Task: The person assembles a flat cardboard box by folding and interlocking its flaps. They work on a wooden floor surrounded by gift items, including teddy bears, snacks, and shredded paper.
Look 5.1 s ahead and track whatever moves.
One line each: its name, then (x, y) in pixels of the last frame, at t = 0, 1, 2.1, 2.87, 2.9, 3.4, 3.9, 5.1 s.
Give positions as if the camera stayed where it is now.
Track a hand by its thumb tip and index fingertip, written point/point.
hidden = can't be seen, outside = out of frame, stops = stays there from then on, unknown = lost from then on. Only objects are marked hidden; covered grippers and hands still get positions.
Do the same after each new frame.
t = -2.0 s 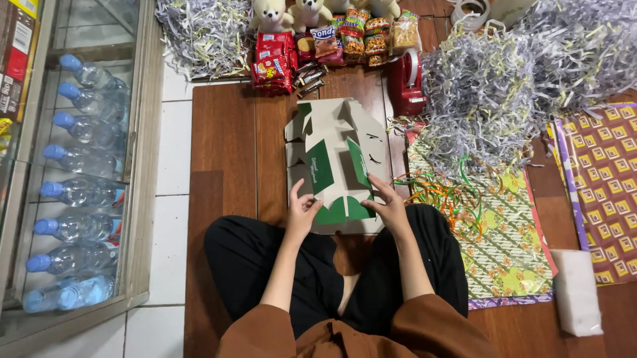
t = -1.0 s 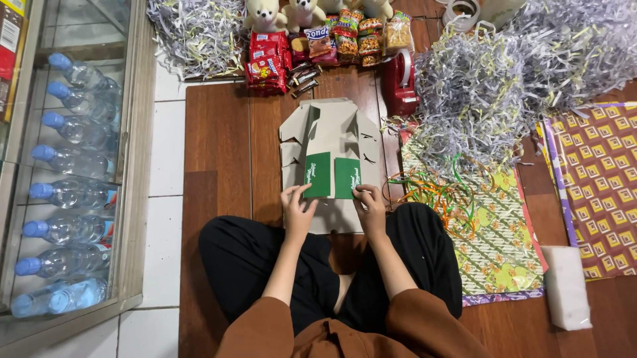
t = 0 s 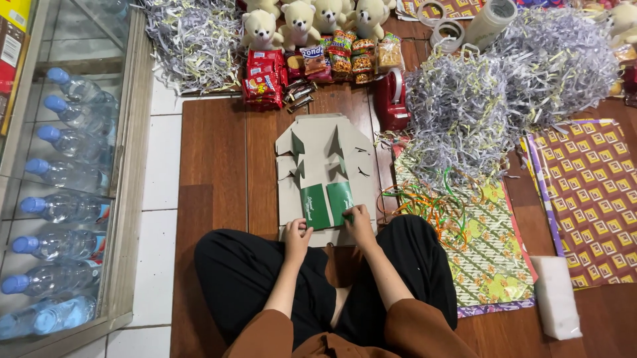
left hand: (311, 228)/(305, 220) (322, 233)/(308, 214) (317, 253)/(328, 217) (314, 243)/(327, 215) (314, 243)/(327, 215) (323, 243)/(327, 215) (311, 253)/(312, 223) (312, 243)/(312, 226)
right hand: (346, 221)/(345, 215) (347, 237)/(342, 207) (344, 242)/(335, 215) (346, 238)/(339, 217) (346, 238)/(339, 217) (347, 244)/(340, 217) (347, 246)/(344, 219) (315, 225)/(304, 201)

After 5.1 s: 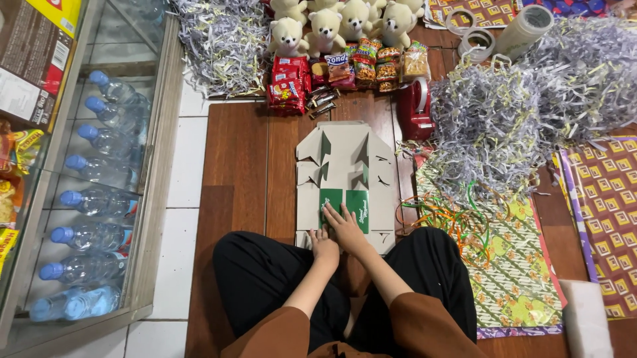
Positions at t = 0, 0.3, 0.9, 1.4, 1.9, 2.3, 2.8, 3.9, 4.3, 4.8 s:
right hand: (333, 233)/(323, 209) (330, 231)/(321, 210) (328, 229)/(320, 206) (328, 230)/(319, 208) (334, 237)/(319, 219) (329, 237)/(319, 221) (333, 227)/(319, 207) (326, 232)/(318, 217) (385, 237)/(377, 220) (364, 225)/(367, 213)

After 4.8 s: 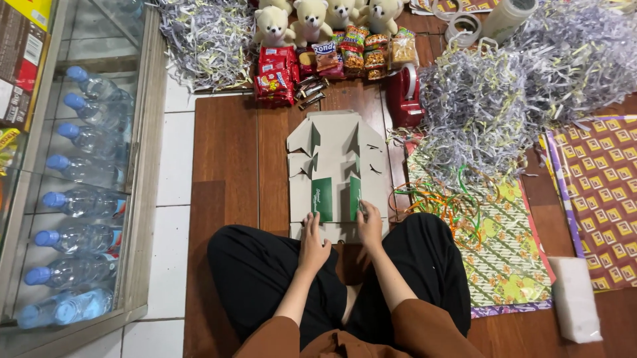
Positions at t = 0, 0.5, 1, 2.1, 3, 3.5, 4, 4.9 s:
left hand: (325, 241)/(318, 212) (323, 244)/(324, 219) (354, 240)/(350, 209) (348, 258)/(348, 211) (355, 247)/(346, 210) (352, 246)/(348, 211) (320, 221)/(330, 209) (328, 172)/(313, 149)
right hand: (358, 213)/(360, 201) (364, 215)/(367, 207) (362, 211)/(366, 204) (363, 224)/(353, 203) (366, 224)/(355, 191) (364, 222)/(352, 195) (381, 203)/(371, 195) (359, 177)/(372, 153)

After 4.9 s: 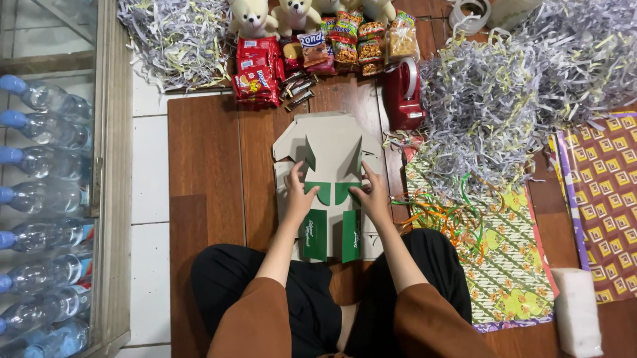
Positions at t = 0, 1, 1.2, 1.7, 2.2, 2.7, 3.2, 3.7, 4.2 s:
left hand: (317, 187)/(300, 162) (323, 166)/(314, 166) (319, 161)/(313, 158) (301, 188)/(299, 199) (311, 223)/(301, 210) (332, 219)/(320, 195) (332, 220)/(322, 202) (332, 221)/(322, 201) (333, 222)/(319, 197)
right hand: (352, 190)/(365, 163) (363, 163)/(364, 162) (363, 160)/(364, 162) (356, 162)/(357, 164) (356, 166)/(360, 168) (350, 170)/(361, 155) (319, 187)/(312, 165) (318, 190)/(313, 166) (361, 192)/(358, 166)

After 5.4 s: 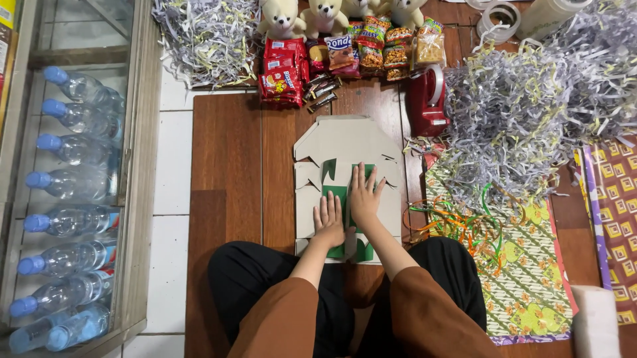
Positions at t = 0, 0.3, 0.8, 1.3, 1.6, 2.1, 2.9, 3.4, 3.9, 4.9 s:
right hand: (361, 193)/(357, 168) (364, 202)/(364, 169) (365, 205)/(361, 173) (351, 187)/(367, 169) (350, 188)/(368, 169) (349, 195)/(353, 169) (332, 191)/(324, 167) (330, 195)/(330, 162) (332, 191)/(324, 163) (344, 193)/(350, 164)

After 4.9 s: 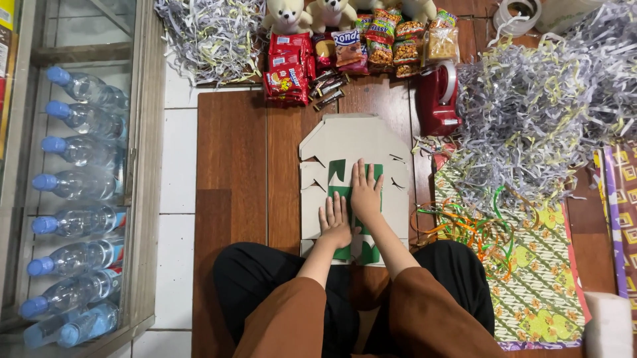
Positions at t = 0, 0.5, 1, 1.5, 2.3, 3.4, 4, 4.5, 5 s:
left hand: (363, 225)/(342, 198) (358, 228)/(343, 198) (356, 228)/(342, 199) (357, 219)/(341, 197) (338, 261)/(331, 240) (350, 266)/(330, 236) (345, 271)/(330, 232) (345, 261)/(331, 230) (350, 260)/(332, 231)
right hand: (350, 194)/(356, 165) (348, 197)/(357, 176) (357, 199)/(363, 177) (375, 246)/(383, 224) (380, 251)/(383, 236) (369, 254)/(374, 226) (365, 257)/(369, 216) (362, 247)/(346, 217) (371, 225)/(357, 224)

